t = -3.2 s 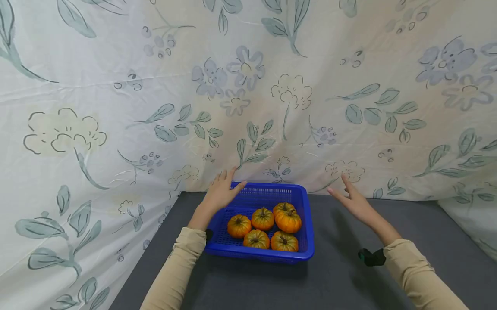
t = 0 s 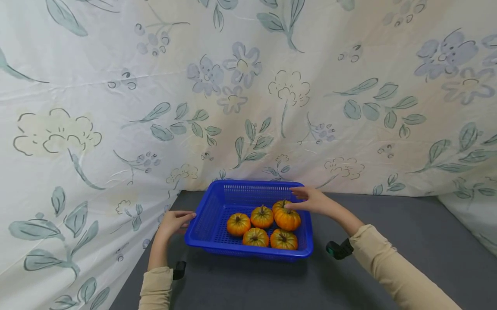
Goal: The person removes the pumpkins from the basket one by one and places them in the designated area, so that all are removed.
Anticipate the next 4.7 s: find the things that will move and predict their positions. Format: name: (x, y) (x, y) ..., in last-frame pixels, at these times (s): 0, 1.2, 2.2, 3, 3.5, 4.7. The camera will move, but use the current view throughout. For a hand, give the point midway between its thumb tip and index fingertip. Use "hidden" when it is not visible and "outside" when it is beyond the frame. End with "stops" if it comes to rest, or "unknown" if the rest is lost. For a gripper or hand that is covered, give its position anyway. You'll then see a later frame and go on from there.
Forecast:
right hand: (289, 197) (286, 210) (289, 219) (282, 217) (282, 217) (282, 213)

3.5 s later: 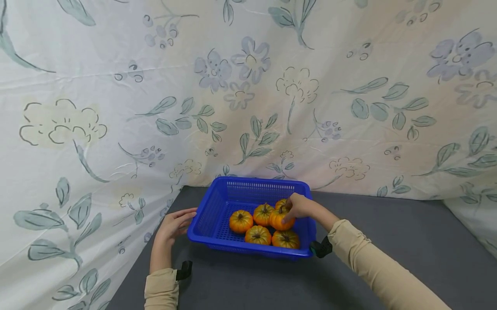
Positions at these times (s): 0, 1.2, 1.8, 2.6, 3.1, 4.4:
small orange pumpkin: (282, 220) (282, 215) (284, 208) (294, 199) (304, 194) (324, 197)
right hand: (285, 216) (285, 212) (289, 206) (301, 196) (311, 192) (331, 194)

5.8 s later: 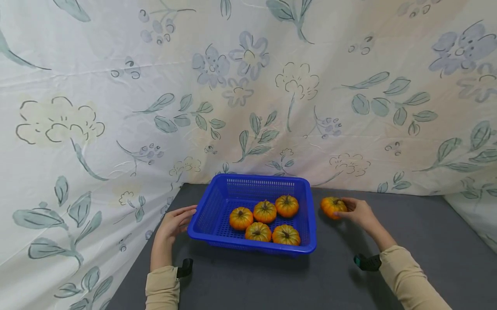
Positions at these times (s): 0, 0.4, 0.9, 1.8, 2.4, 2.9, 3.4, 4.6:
right hand: (341, 207) (341, 210) (341, 211) (341, 202) (334, 191) (327, 186) (320, 182) (297, 182)

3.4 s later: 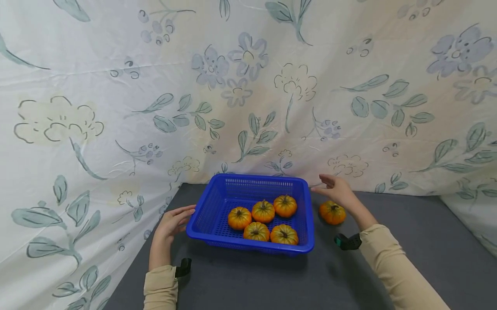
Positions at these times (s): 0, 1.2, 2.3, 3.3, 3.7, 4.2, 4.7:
right hand: (318, 182) (295, 183) (285, 191) (284, 199) (284, 202) (284, 203) (282, 207)

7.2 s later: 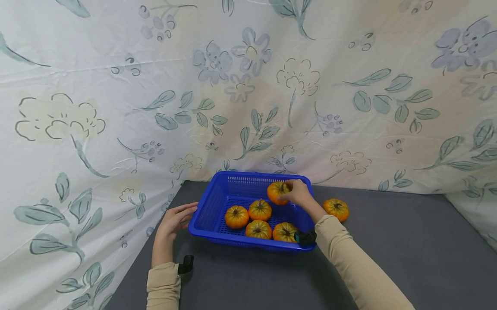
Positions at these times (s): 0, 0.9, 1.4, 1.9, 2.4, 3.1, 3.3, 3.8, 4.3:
small orange pumpkin: (280, 193) (289, 183) (300, 181) (315, 182) (333, 187) (353, 196) (358, 199) (362, 207) (363, 211)
right hand: (283, 191) (293, 181) (306, 179) (322, 180) (340, 185) (362, 194) (366, 198) (372, 206) (373, 209)

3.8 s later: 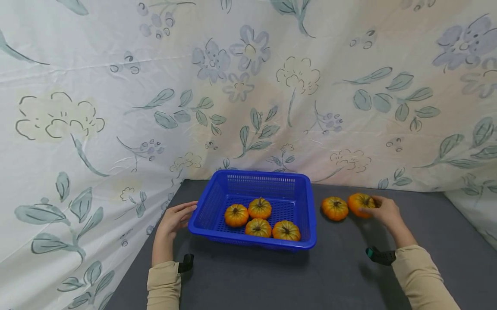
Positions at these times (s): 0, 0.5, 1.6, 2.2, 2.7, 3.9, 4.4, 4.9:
right hand: (371, 203) (372, 207) (373, 204) (364, 193) (350, 182) (311, 179) (301, 181) (291, 188)

